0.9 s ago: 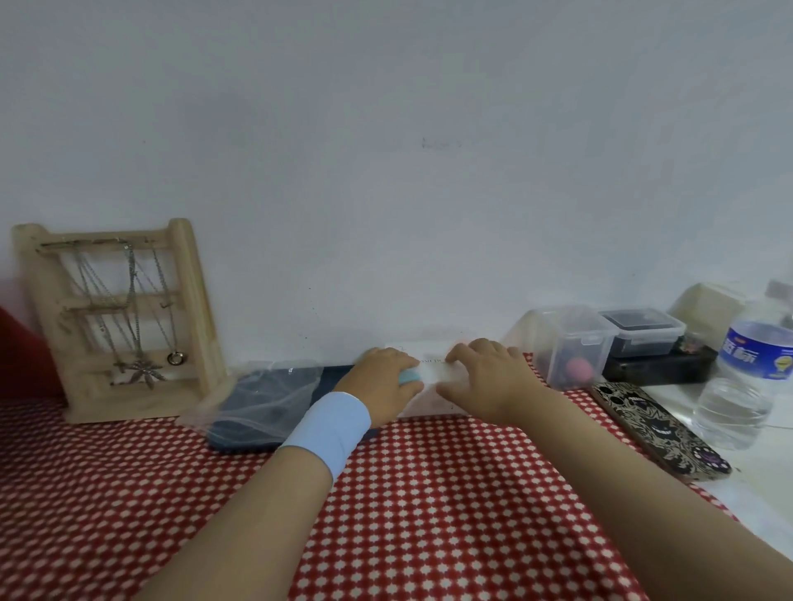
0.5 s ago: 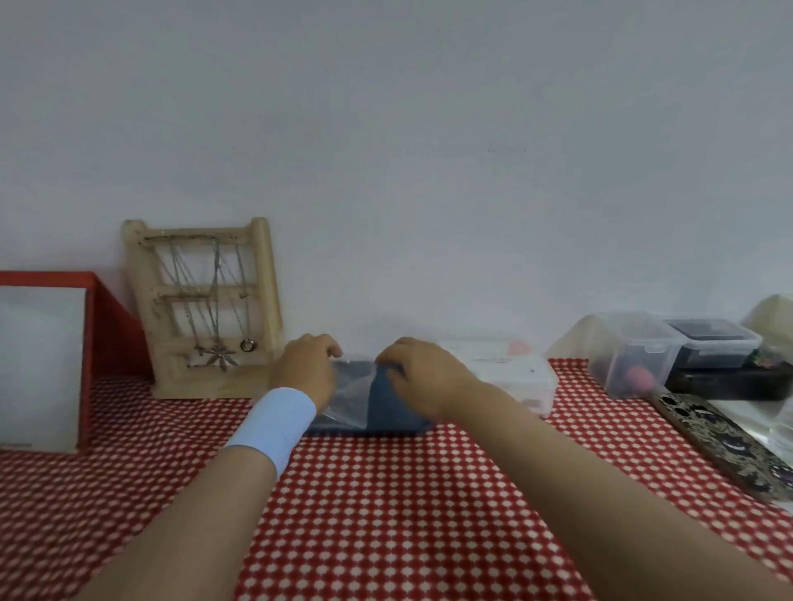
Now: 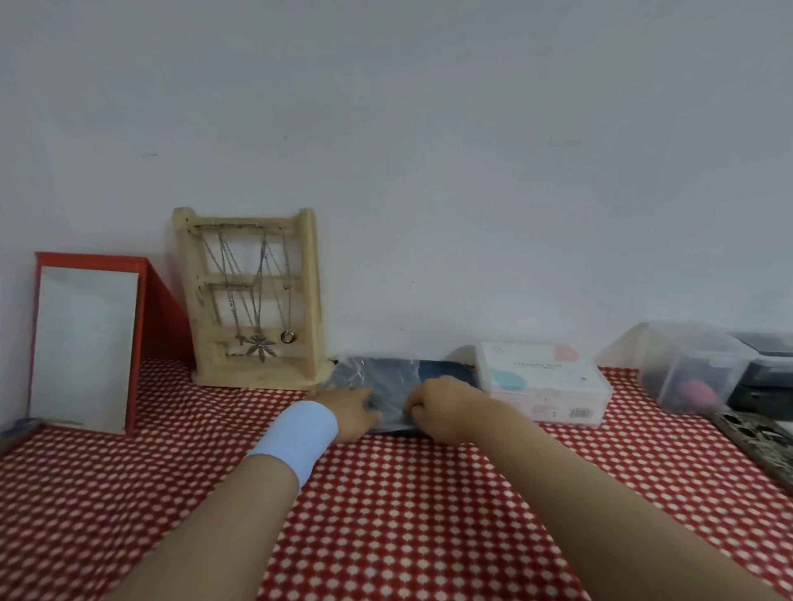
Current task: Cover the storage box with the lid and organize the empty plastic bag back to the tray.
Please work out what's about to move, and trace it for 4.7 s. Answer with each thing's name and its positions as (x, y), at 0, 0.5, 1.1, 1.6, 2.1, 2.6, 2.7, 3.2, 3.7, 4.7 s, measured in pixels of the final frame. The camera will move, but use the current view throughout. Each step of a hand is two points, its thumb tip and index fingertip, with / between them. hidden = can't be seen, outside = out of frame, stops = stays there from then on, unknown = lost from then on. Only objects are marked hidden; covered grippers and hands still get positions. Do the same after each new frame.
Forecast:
clear plastic bag: (382, 390) (383, 395) (419, 372) (396, 338) (397, 347) (396, 366) (386, 357) (395, 363) (384, 360) (393, 383)
left hand: (381, 404)/(370, 390) (383, 357)/(396, 312) (402, 339)/(381, 352) (345, 308)/(360, 334) (354, 334)/(355, 348) (339, 325)/(342, 326) (321, 328)/(328, 329) (354, 332)/(347, 302) (344, 326)/(335, 331) (372, 386)/(372, 361)
right hand: (417, 405)/(410, 417) (427, 380)/(410, 352) (448, 297)/(447, 304) (460, 294)/(453, 311) (449, 327)/(444, 339) (414, 387)/(417, 390) (423, 380)/(428, 385) (439, 348)/(434, 324) (434, 348)/(428, 340) (424, 386)/(430, 376)

